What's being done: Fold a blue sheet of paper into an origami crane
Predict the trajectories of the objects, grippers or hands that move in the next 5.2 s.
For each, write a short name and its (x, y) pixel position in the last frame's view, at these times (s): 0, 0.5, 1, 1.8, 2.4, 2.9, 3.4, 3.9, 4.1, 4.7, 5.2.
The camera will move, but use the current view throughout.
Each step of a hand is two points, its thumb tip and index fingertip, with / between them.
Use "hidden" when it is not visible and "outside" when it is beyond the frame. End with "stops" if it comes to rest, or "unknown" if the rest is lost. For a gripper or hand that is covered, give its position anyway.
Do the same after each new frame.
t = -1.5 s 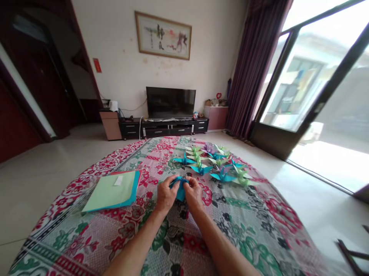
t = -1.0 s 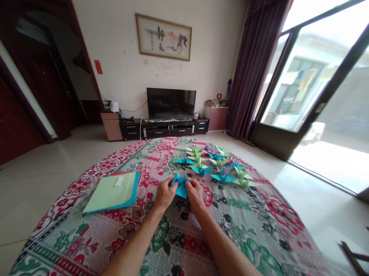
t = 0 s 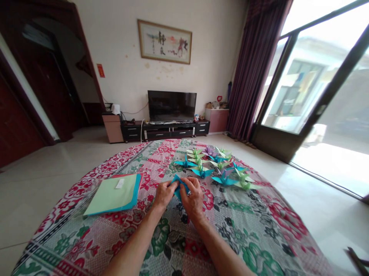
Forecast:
blue folded origami paper: (179, 188) (178, 188) (177, 190) (177, 185) (181, 178) (185, 180) (185, 179) (185, 179) (184, 180) (177, 183) (179, 185)
left hand: (178, 181)/(179, 187) (177, 181)/(178, 186) (178, 179)/(181, 185) (171, 177)/(171, 183) (175, 181)/(174, 182) (181, 185)/(179, 186) (184, 184)/(183, 187) (183, 186)/(183, 191) (176, 180)/(174, 176) (173, 183)/(173, 180) (175, 183)/(177, 180)
right hand: (183, 185)/(180, 179) (181, 188)/(177, 180) (181, 188)/(177, 179) (182, 186)/(183, 177) (189, 179)/(195, 170) (185, 182)/(186, 181) (184, 182)/(184, 179) (185, 182)/(184, 181) (183, 184)/(182, 181) (175, 190)/(181, 175) (173, 190)/(180, 177)

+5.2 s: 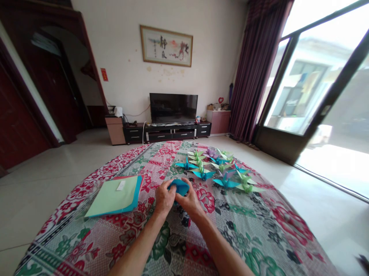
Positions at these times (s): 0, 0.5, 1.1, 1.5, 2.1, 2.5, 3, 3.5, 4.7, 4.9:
right hand: (174, 192)/(181, 179) (179, 190)/(180, 184) (178, 196)/(178, 189) (177, 197)/(177, 187) (178, 198)/(176, 186) (177, 198)/(176, 186) (174, 201)/(174, 188) (176, 200)/(176, 189) (189, 180)/(177, 185) (189, 181)/(182, 183)

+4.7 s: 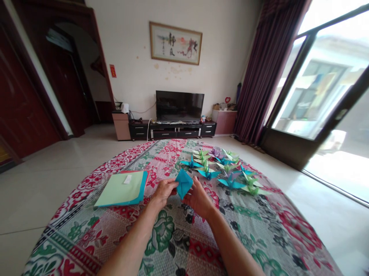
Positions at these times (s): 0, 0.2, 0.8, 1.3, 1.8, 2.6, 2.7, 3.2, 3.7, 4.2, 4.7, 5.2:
blue folded origami paper: (184, 183) (183, 182) (185, 186) (184, 187) (184, 188) (184, 190) (184, 190) (185, 191) (185, 192) (184, 194) (182, 191) (181, 184)
right hand: (194, 178)/(183, 182) (194, 179)/(188, 181) (190, 184)/(188, 182) (188, 186)/(190, 179) (189, 185)/(188, 183) (190, 185)/(187, 182) (191, 186)/(187, 181) (189, 186)/(187, 182) (187, 187)/(188, 182) (187, 188)/(189, 186) (191, 189)/(186, 183) (190, 188)/(188, 179)

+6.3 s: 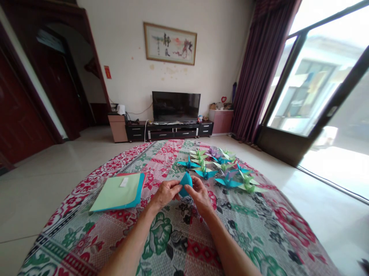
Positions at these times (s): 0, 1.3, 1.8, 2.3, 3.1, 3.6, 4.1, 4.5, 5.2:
left hand: (183, 186)/(186, 185) (180, 186)/(181, 179) (178, 186)/(182, 181) (180, 184)/(182, 189) (180, 188)/(184, 187) (177, 186)/(187, 181) (175, 185)/(183, 182) (174, 186)/(178, 174) (179, 190)/(183, 184)

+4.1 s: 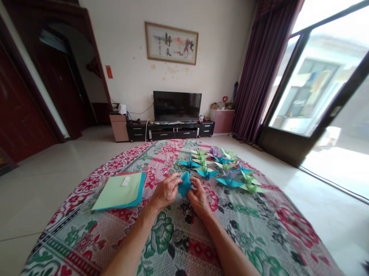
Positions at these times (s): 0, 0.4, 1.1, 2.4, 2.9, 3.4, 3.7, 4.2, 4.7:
blue folded origami paper: (184, 184) (185, 182) (184, 188) (187, 188) (186, 190) (181, 194) (180, 196) (183, 194) (182, 189)
left hand: (177, 185)/(184, 181) (176, 186)/(179, 174) (181, 190)/(184, 184) (184, 185)/(182, 185) (181, 184)/(180, 187) (180, 183)/(182, 181) (180, 181)/(180, 182) (180, 189)/(182, 184) (175, 187)/(180, 186)
right hand: (189, 191)/(188, 180) (189, 191)/(186, 182) (187, 187)/(186, 183) (188, 184)/(188, 183) (186, 186)/(189, 179) (182, 190)/(184, 182) (179, 192)/(182, 185) (184, 189)/(187, 182) (189, 195)/(183, 187)

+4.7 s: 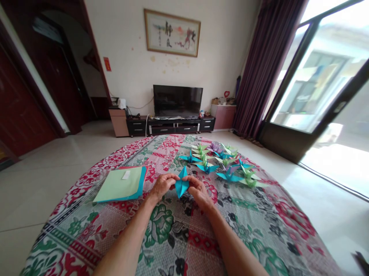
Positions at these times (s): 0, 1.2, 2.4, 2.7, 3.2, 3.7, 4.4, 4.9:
left hand: (175, 181)/(180, 180) (180, 178)/(180, 182) (180, 182)/(181, 173) (180, 182)/(182, 179) (181, 181)/(181, 179) (180, 175)/(179, 176) (186, 183)/(182, 173) (176, 171)/(177, 172)
right hand: (189, 188)/(183, 181) (184, 183)/(182, 179) (186, 190)/(184, 190) (186, 191)/(183, 190) (184, 194)/(175, 188) (184, 194)/(175, 189) (187, 190)/(184, 193) (188, 191)/(186, 184)

